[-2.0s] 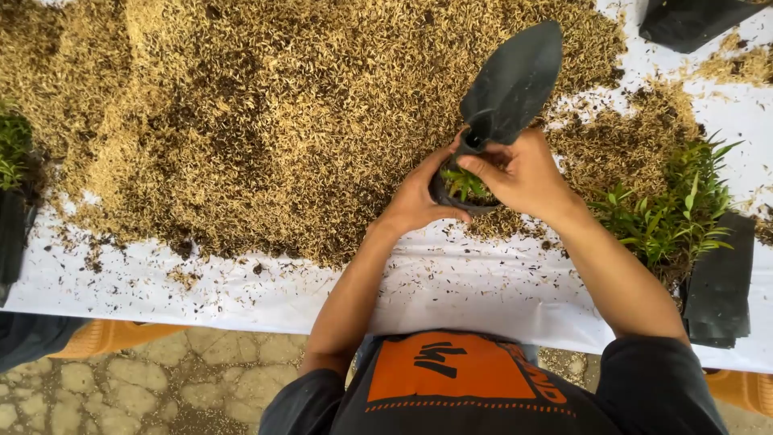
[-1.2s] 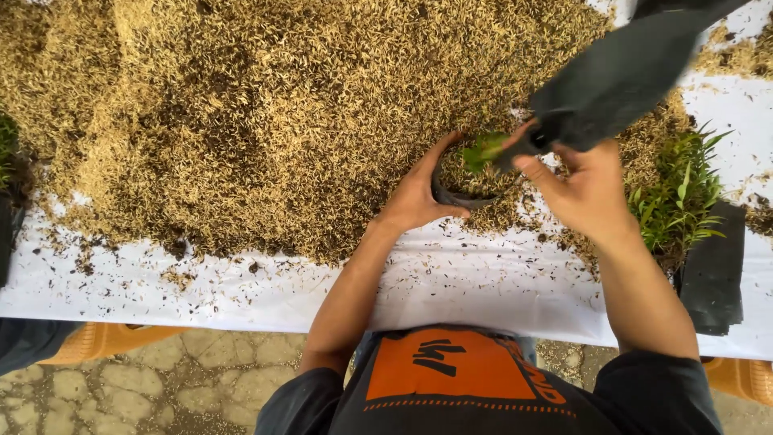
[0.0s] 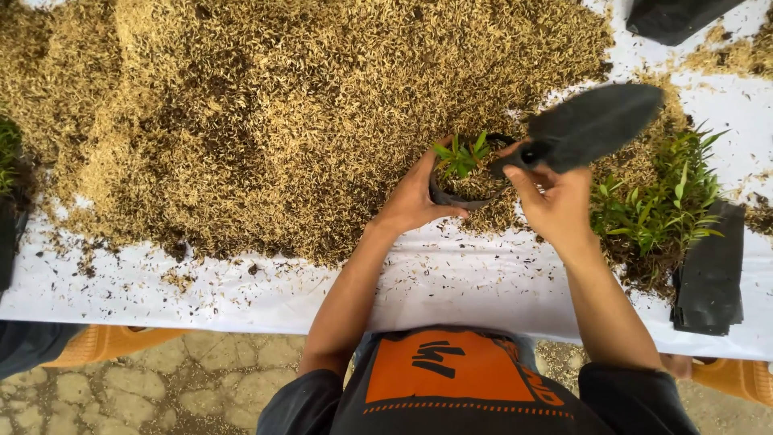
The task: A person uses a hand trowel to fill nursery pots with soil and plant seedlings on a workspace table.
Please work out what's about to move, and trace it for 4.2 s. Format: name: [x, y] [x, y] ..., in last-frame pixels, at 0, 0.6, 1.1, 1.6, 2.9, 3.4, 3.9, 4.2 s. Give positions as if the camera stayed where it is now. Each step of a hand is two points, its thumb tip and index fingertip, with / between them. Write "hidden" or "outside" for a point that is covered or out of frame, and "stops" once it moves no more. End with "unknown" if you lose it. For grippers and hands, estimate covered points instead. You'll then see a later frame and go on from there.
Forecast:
black hand trowel: [575, 133] [550, 103] [515, 80] [582, 119] [573, 123] [555, 138] [556, 136] [579, 125]
black polybag pot with seedling: [466, 176] [471, 177] [471, 173] [480, 171] [482, 170] [475, 173] [482, 172] [484, 173]
left hand: [471, 218]/[451, 139] [459, 174]/[463, 175] [469, 183]/[479, 172] [477, 214]/[467, 129] [473, 180]/[476, 161] [492, 180]/[478, 145] [504, 188]/[483, 139] [510, 185]/[500, 159]
right hand: [507, 168]/[508, 154] [495, 148]/[493, 130] [475, 134]/[469, 123] [580, 154]/[597, 135] [601, 146]/[600, 124] [586, 154]/[589, 128] [598, 152]/[603, 127] [604, 160]/[620, 135]

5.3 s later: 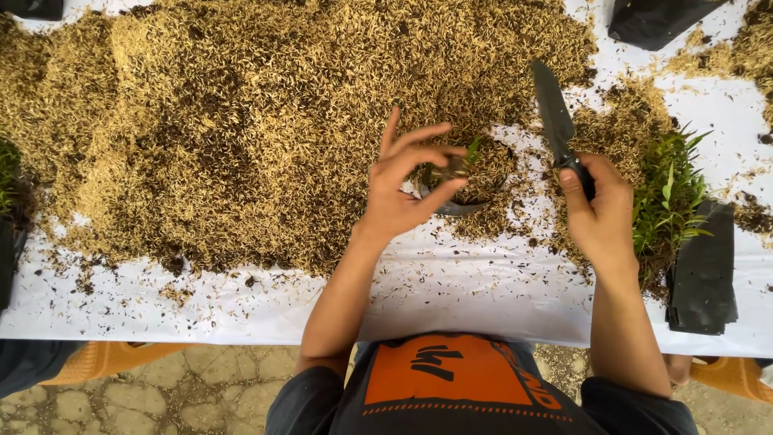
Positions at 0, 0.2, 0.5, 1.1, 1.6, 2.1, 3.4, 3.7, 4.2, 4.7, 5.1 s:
black hand trowel: [559, 130] [584, 124] [621, 143] [586, 142] [579, 117] [554, 101] [577, 144] [558, 150] [583, 147] [548, 133] [530, 136]
black polybag pot with seedling: [469, 179] [469, 179] [469, 179] [462, 174] [468, 178] [457, 177] [467, 173] [465, 173] [472, 171] [464, 164] [456, 163]
left hand: [465, 180]/[450, 165] [409, 153]/[386, 141] [421, 164]/[413, 146] [463, 176]/[463, 172] [464, 177]/[464, 171] [468, 232]/[432, 127] [477, 212]/[448, 138] [477, 210]/[454, 130] [479, 209]/[454, 128] [475, 198]/[451, 121] [476, 203]/[446, 120]
right hand: [564, 173]/[564, 169] [569, 167]/[561, 162] [540, 169]/[548, 157] [507, 168]/[498, 154] [501, 144]/[492, 130] [483, 135]/[474, 120] [507, 161]/[497, 153] [482, 173]/[475, 161] [508, 164]/[503, 152] [481, 156]/[475, 145] [464, 165]/[457, 154]

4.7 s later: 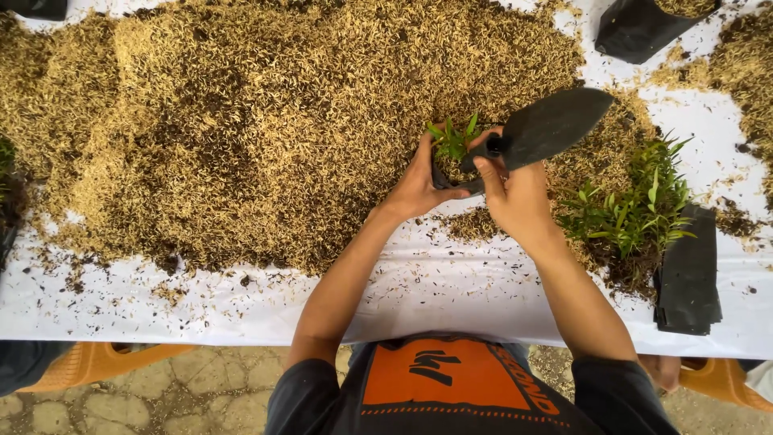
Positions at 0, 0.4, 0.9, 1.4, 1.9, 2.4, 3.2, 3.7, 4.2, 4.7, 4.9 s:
black hand trowel: [541, 133] [524, 135] [587, 122] [586, 104] [576, 111] [539, 124] [526, 136] [584, 105] [565, 115] [537, 132] [520, 133]
black polybag pot with seedling: [461, 162] [455, 160] [467, 159] [479, 157] [471, 157] [460, 158] [453, 167] [465, 160] [471, 156] [455, 164] [454, 165]
left hand: [471, 198]/[448, 123] [472, 202]/[444, 122] [457, 157]/[464, 134] [477, 151]/[481, 152] [463, 148]/[457, 122] [455, 180]/[454, 182] [460, 193]/[435, 140] [468, 193]/[443, 132] [492, 175]/[475, 126] [482, 196]/[441, 120] [481, 197]/[449, 131]
right hand: [477, 155]/[471, 144] [461, 163]/[455, 152] [517, 142]/[510, 129] [527, 125]/[520, 113] [510, 139]/[504, 126] [477, 158]/[467, 148] [474, 165]/[466, 153] [514, 137]/[506, 124] [509, 145]/[504, 135] [470, 155]/[464, 143] [459, 156]/[457, 143]

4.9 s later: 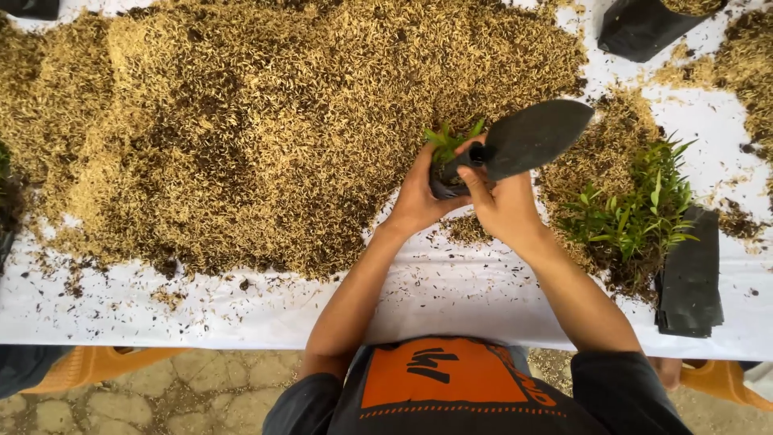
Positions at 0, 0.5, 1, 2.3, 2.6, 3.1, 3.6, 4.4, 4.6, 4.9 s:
black hand trowel: [522, 143] [596, 103] [547, 89] [616, 110] [559, 130] [538, 116] [548, 120] [531, 129] [537, 124] [589, 64]
black polybag pot with seedling: [454, 172] [474, 165] [473, 170] [476, 163] stops
left hand: [482, 204]/[450, 138] [460, 167]/[467, 137] [467, 167]/[479, 164] [478, 206]/[444, 133] [479, 205]/[446, 137] [479, 210]/[444, 132] [491, 199]/[478, 145] [488, 203]/[464, 160] [491, 196]/[480, 160] [470, 162]/[479, 160]
right hand: [460, 165]/[458, 152] [527, 134]/[520, 123] [494, 120]/[485, 111] [653, 125]/[650, 105] [594, 146]/[578, 123] [572, 137]/[567, 115] [581, 143]/[580, 115] [550, 164]/[545, 169] [557, 143]/[537, 162] [545, 121]/[539, 103]

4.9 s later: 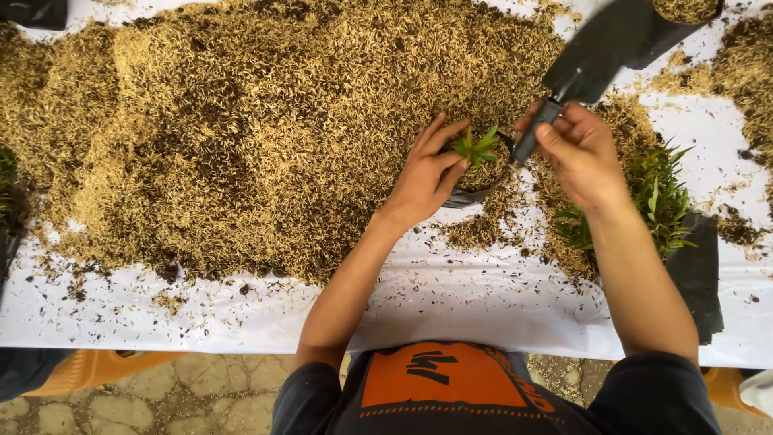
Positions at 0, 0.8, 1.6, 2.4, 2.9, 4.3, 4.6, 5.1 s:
black hand trowel: [582, 70] [565, 74] [492, 97] [484, 104] [587, 74] [501, 115] [542, 107] [561, 95]
black polybag pot with seedling: [475, 167] [466, 167] [456, 175] [453, 178] [468, 166] [453, 173] [462, 169] [465, 166]
left hand: [466, 167]/[475, 165] [478, 222]/[439, 112] [474, 212]/[450, 138] stops
right hand: [540, 126]/[533, 108] [489, 126]/[490, 106] [457, 156]/[445, 147] [452, 164]/[440, 153] [501, 122]/[497, 106] [445, 168]/[439, 152] [481, 165]/[474, 150] [501, 149]/[496, 131]

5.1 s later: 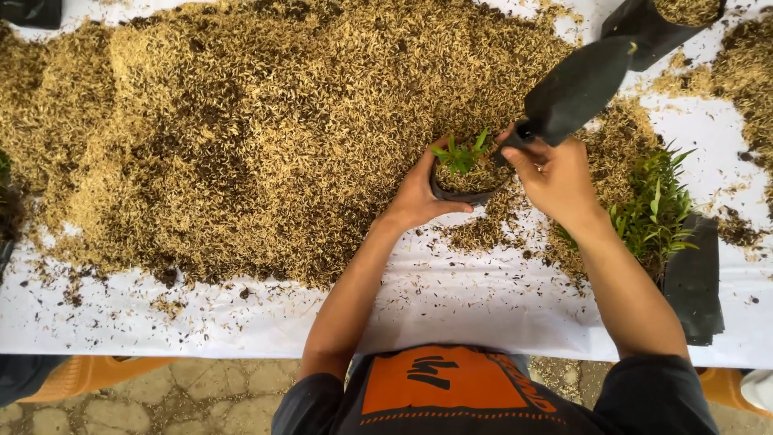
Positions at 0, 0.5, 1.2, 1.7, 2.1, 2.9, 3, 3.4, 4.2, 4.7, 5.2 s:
black hand trowel: [565, 99] [573, 92] [494, 135] [465, 139] [474, 143] stops
black polybag pot with seedling: [469, 169] [471, 175] [474, 184] [479, 185] [484, 192] [631, 48] [643, 16] outside outside outside outside
left hand: [473, 215]/[452, 141] [458, 222]/[453, 136] [455, 225]/[455, 158] [451, 223]/[448, 172] [449, 220]/[441, 181] [548, 80]/[574, 42] [563, 44]/[585, 15] [554, 5]/outside [555, 9]/outside [559, 13]/outside [546, 96]/[574, 78]
right hand: [507, 153]/[502, 135] [505, 137]/[502, 122] [523, 164]/[520, 146] [531, 186]/[508, 141] [482, 227]/[514, 166] [576, 104]/[670, 40] [586, 72]/[681, 14] [581, 34]/[649, 1] [599, 32]/outside [602, 38]/outside [655, 110]/[648, 123]

